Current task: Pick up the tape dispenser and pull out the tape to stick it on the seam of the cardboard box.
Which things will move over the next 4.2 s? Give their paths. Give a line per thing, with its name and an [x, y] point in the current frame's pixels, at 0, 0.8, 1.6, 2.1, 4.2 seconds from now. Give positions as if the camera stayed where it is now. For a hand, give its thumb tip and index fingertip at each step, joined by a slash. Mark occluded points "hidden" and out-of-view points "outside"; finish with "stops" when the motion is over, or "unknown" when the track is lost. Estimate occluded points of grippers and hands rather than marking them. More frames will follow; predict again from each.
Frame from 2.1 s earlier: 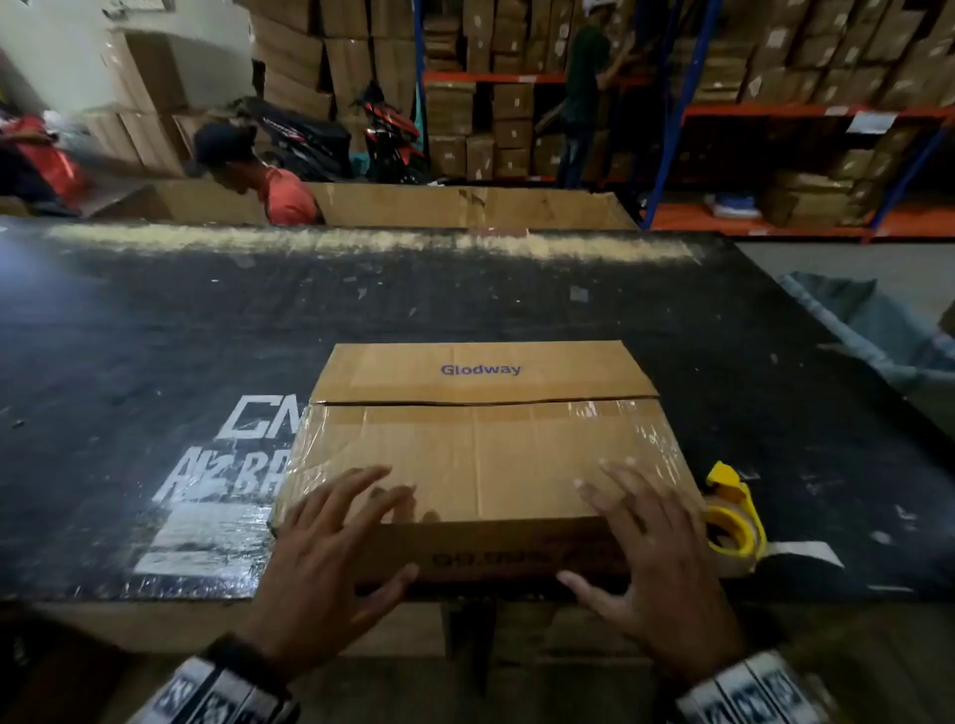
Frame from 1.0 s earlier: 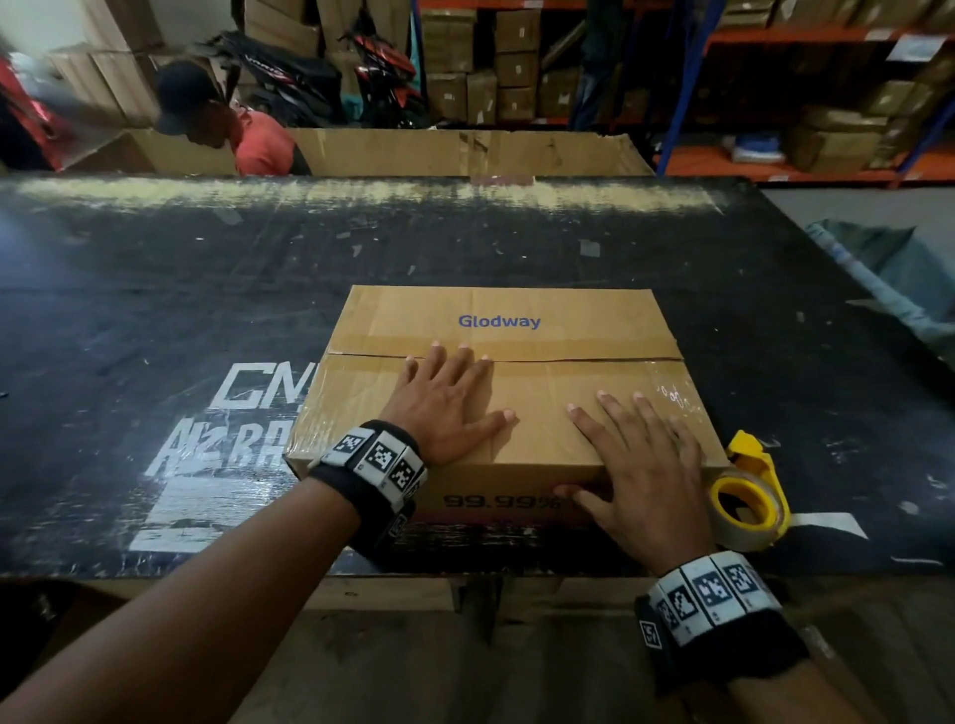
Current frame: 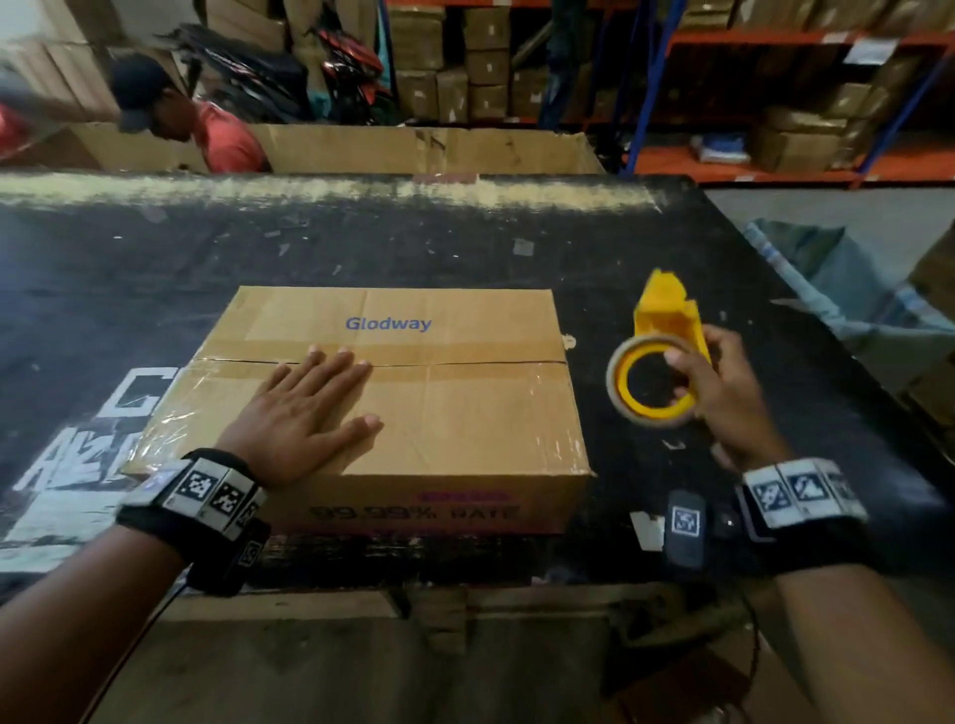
yellow tape dispenser with clear tape roll: [658, 355] [471, 314] [227, 310] [191, 314] [437, 326]
left hand: [367, 417]/[365, 360] [242, 391]/[257, 348] [158, 306]/[182, 303] [162, 318]/[167, 301] [274, 390]/[269, 333]
right hand: [668, 350]/[688, 328] [479, 339]/[468, 277] [247, 339]/[237, 273] [195, 332]/[199, 278] [434, 344]/[403, 312]

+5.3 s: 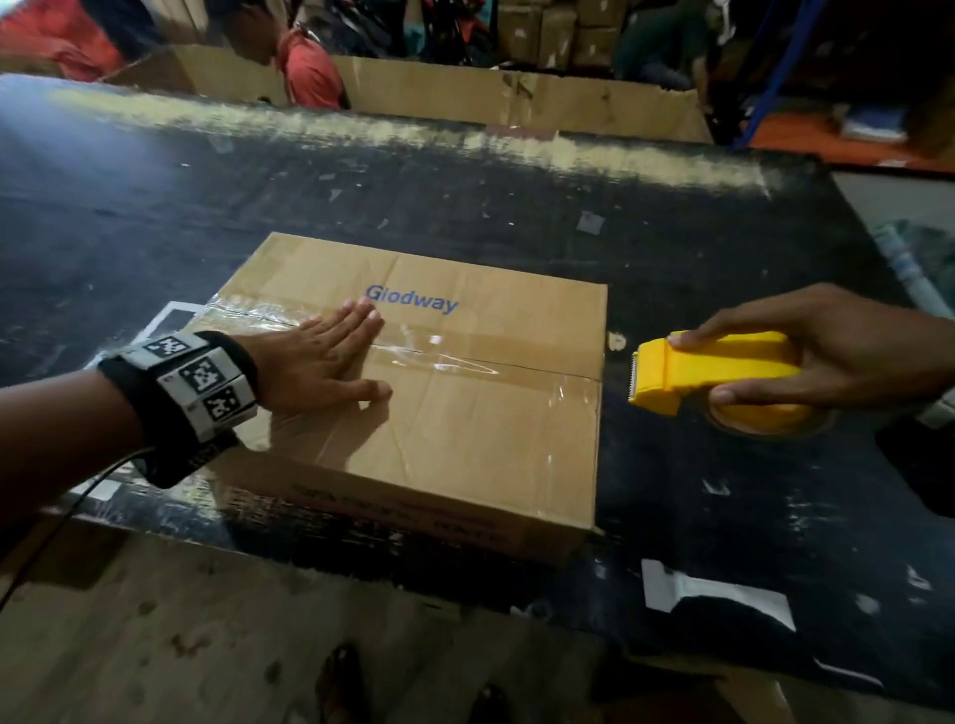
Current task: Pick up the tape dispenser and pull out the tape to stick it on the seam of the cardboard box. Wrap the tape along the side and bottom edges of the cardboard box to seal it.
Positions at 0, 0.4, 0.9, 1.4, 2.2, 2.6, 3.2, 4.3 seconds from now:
yellow tape dispenser with clear tape roll: [727, 381] [789, 463] [787, 446] [781, 453] [571, 324] [567, 328] [563, 328] outside
left hand: [389, 389]/[378, 319] [386, 387]/[377, 318] [621, 436]/[617, 428] [711, 352]/[736, 333] [595, 235]/[616, 230] [587, 271]/[606, 270] [575, 307]/[607, 282] [599, 307]/[613, 283]
right hand: [727, 401]/[672, 341] [749, 478]/[730, 433] [788, 439]/[787, 382] [769, 465]/[839, 401] [535, 328]/[617, 278] [537, 324]/[607, 292] [532, 322]/[600, 290] outside/[532, 698]

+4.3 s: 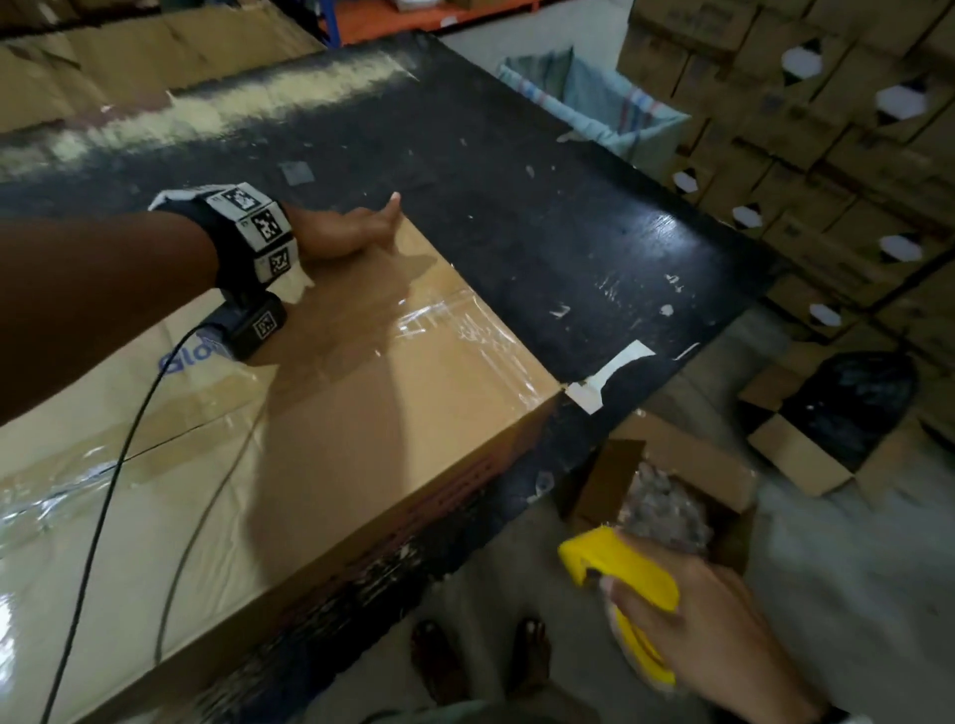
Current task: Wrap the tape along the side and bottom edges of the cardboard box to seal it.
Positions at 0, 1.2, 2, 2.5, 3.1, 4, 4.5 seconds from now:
yellow tape dispenser with clear tape roll: [627, 594] [807, 645] outside outside outside outside outside
left hand: [414, 230]/[395, 207] [633, 488]/[645, 455] outside outside outside/[29, 356] outside outside
right hand: [600, 588]/[602, 525] outside/[813, 553] outside outside outside outside outside

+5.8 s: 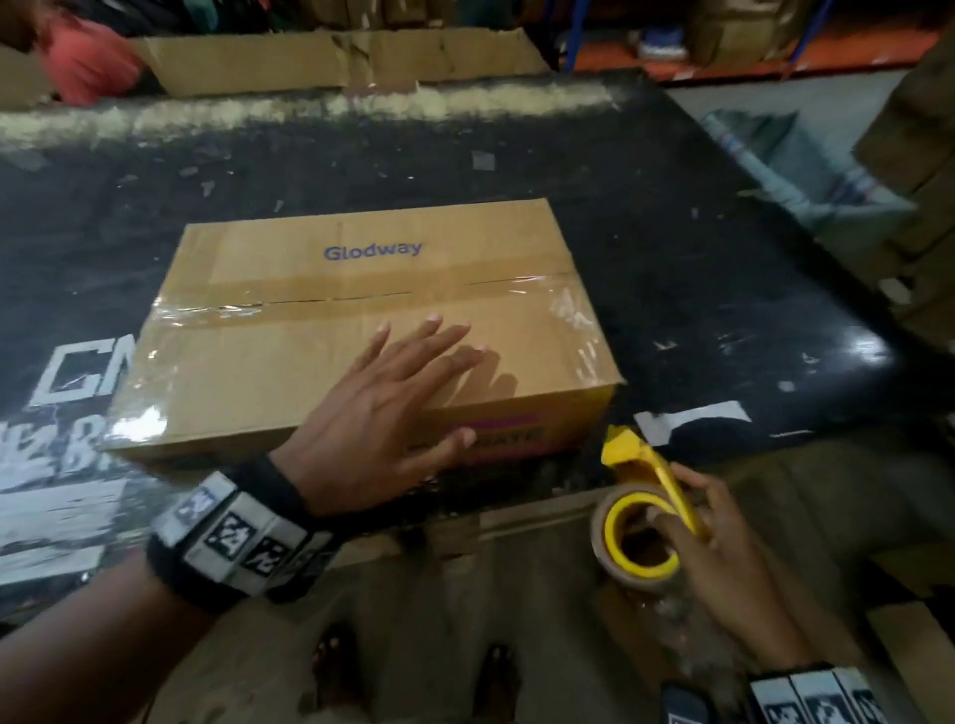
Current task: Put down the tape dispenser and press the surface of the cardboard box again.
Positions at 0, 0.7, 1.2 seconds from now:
yellow tape dispenser with clear tape roll: [645, 511] [629, 403] hidden
left hand: [472, 433]/[481, 346] [517, 406]/[510, 329] [222, 405]/[191, 337]
right hand: [647, 514]/[660, 471] [632, 402]/[635, 401] [524, 359]/[536, 286]

